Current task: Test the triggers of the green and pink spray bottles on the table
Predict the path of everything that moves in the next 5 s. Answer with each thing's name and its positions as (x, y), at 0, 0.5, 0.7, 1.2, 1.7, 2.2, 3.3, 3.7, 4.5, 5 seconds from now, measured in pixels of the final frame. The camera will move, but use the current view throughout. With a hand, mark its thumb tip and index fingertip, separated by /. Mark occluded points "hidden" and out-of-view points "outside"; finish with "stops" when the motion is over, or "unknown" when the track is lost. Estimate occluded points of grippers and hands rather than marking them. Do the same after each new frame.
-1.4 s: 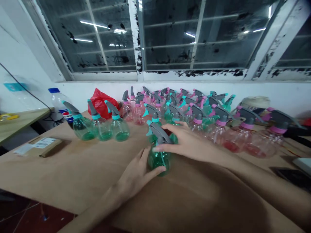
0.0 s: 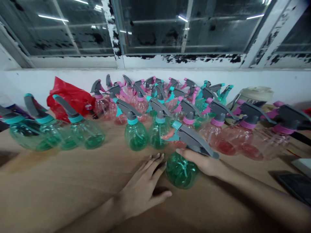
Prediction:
right hand: (177, 150)/(165, 142) (178, 150)/(168, 139) (183, 148)/(169, 139) (178, 144)/(172, 145) (176, 144)/(167, 139) (176, 144)/(168, 135) (176, 145)/(167, 134) (176, 145)/(166, 135) (178, 144)/(174, 150) (176, 144)/(168, 132)

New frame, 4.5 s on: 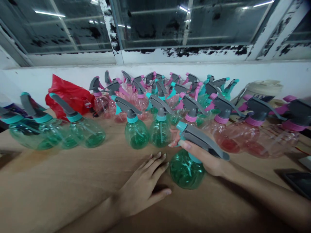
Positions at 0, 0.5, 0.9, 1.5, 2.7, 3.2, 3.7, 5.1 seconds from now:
right hand: (180, 144)/(176, 149) (178, 143)/(169, 131) (177, 143)/(168, 132) (178, 143)/(168, 133) (178, 143)/(169, 134) (178, 144)/(168, 132) (178, 142)/(173, 143) (178, 144)/(168, 135)

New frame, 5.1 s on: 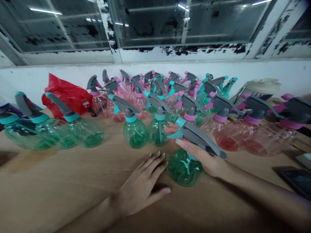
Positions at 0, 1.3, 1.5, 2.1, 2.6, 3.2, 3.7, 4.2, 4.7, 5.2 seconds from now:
green spray bottle with grey and teal trigger head: (186, 159) (95, 170) (103, 150) (111, 131) (107, 128) (109, 126) stops
green spray bottle with grey and teal trigger head: (135, 129) (135, 129) (135, 129) (133, 131) (133, 137) (158, 169) (190, 169) (185, 166) (194, 162) (197, 163)
left hand: (169, 191)/(168, 163) (102, 180)/(95, 155) (104, 159)/(95, 141) (112, 137)/(104, 121) (107, 137)/(94, 119) (167, 199)/(152, 169) (201, 203)/(186, 157) (186, 202)/(179, 156) (173, 190)/(170, 160) (173, 190)/(171, 160)
right hand: (176, 143)/(167, 134) (63, 191)/(68, 153) (101, 129)/(105, 122) (118, 113)/(124, 105) (117, 117)/(123, 110) (139, 166)/(145, 148) (180, 168)/(179, 150) (183, 154)/(179, 151) (186, 146)/(176, 137) (192, 144)/(187, 148)

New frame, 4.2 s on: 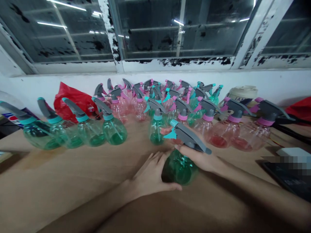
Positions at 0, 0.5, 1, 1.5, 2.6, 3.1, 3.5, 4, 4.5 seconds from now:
green spray bottle with grey and teal trigger head: (181, 161) (186, 154) stops
left hand: (181, 190)/(174, 151) (170, 181)/(168, 156) stops
right hand: (176, 146)/(173, 143) (178, 139)/(171, 132) (181, 135)/(179, 140) (178, 136)/(175, 134) (178, 137)/(175, 135) (179, 137)/(179, 140) (178, 137)/(169, 128) stops

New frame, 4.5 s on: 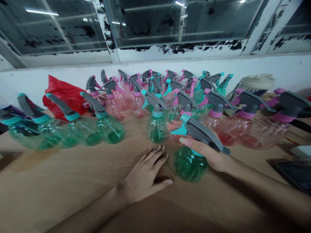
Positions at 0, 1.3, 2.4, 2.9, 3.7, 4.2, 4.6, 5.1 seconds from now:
right hand: (180, 141)/(171, 126) (181, 138)/(174, 131) (182, 138)/(183, 144) unknown

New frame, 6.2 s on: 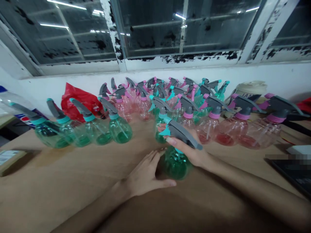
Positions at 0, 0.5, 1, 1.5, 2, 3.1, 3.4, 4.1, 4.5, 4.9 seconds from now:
green spray bottle with grey and teal trigger head: (177, 157) (137, 151) (138, 136) (139, 128) (139, 124) stops
green spray bottle with grey and teal trigger head: (161, 127) (161, 127) (161, 127) (161, 127) (161, 127) (200, 153) (197, 152) (197, 148) (198, 148) (199, 152)
left hand: (174, 184)/(167, 149) (139, 165)/(132, 144) (130, 154)/(123, 137) (118, 157)/(115, 142) (151, 136)/(145, 126) (206, 172)/(185, 147) (177, 166)/(174, 149) (169, 163)/(169, 148) stops
right hand: (166, 141)/(163, 135) (123, 151)/(131, 137) (134, 139)/(142, 127) (136, 129)/(142, 118) (160, 147)/(160, 136) (193, 138)/(187, 131) (190, 133)/(185, 127) (193, 132)/(187, 133) (192, 131)/(185, 130) (191, 134)/(186, 134)

